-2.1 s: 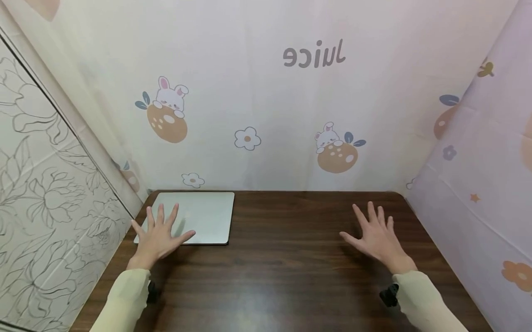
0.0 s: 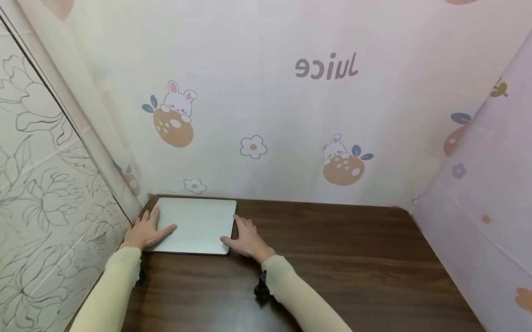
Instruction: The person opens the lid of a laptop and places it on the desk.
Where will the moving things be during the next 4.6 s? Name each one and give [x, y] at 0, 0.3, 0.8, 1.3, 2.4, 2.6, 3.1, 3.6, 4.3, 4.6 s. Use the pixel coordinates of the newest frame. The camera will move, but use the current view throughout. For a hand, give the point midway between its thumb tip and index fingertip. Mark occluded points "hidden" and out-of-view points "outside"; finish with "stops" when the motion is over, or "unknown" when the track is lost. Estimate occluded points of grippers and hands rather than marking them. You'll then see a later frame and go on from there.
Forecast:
silver laptop: [190, 224] [190, 224] [190, 224] [191, 225] [196, 228] [197, 228] [198, 230] [199, 230] stops
left hand: [172, 217] [173, 216] [176, 216] [180, 218] [185, 224] [186, 225] [189, 225] [192, 227] stops

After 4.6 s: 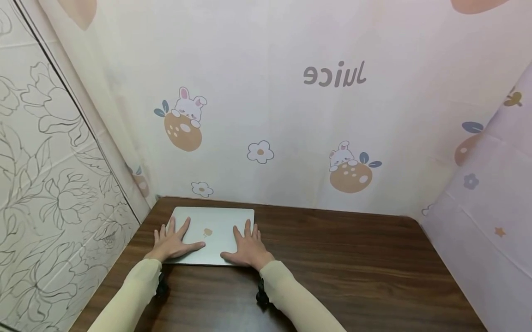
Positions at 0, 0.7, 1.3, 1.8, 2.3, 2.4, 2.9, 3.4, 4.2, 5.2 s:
silver laptop: [207, 235] [211, 236] [214, 238] [216, 239] [219, 241] [219, 241] [220, 242] [220, 242] [222, 244] [232, 247]
left hand: [201, 232] [204, 234] [207, 236] [210, 238] [212, 239] [212, 240] [213, 239] [212, 238] [216, 243] unknown

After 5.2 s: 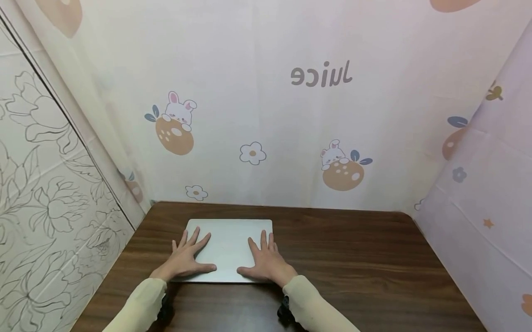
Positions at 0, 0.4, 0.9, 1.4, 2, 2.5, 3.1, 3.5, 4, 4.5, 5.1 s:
silver laptop: [227, 249] [231, 251] [235, 252] [240, 253] [245, 254] [249, 255] [255, 258] [259, 257] [261, 258] [264, 259] [268, 260]

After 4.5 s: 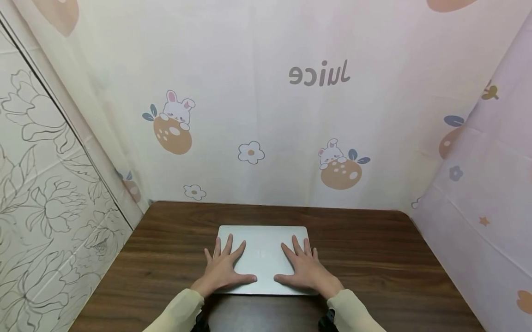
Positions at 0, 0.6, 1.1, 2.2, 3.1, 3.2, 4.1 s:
silver laptop: [263, 258] [267, 259] [270, 260] hidden [281, 262] stops

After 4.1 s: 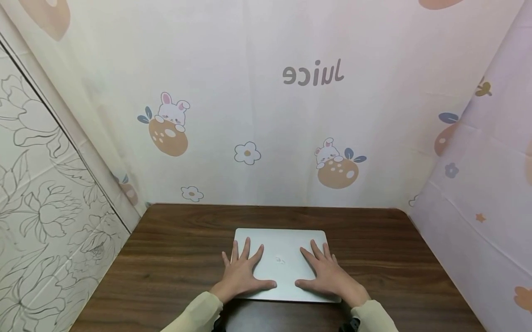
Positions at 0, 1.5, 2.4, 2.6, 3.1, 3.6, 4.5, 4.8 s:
left hand: [277, 265] [244, 274] [246, 278] unknown

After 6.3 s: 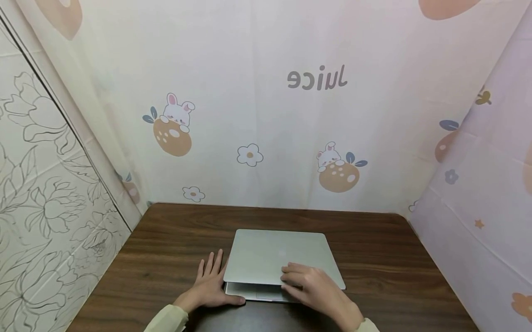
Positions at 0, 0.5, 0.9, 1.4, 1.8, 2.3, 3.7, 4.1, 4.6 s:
right hand: [289, 286] [290, 279] [290, 271] [290, 263] [290, 260] [291, 253] [294, 246] [295, 245] [295, 238]

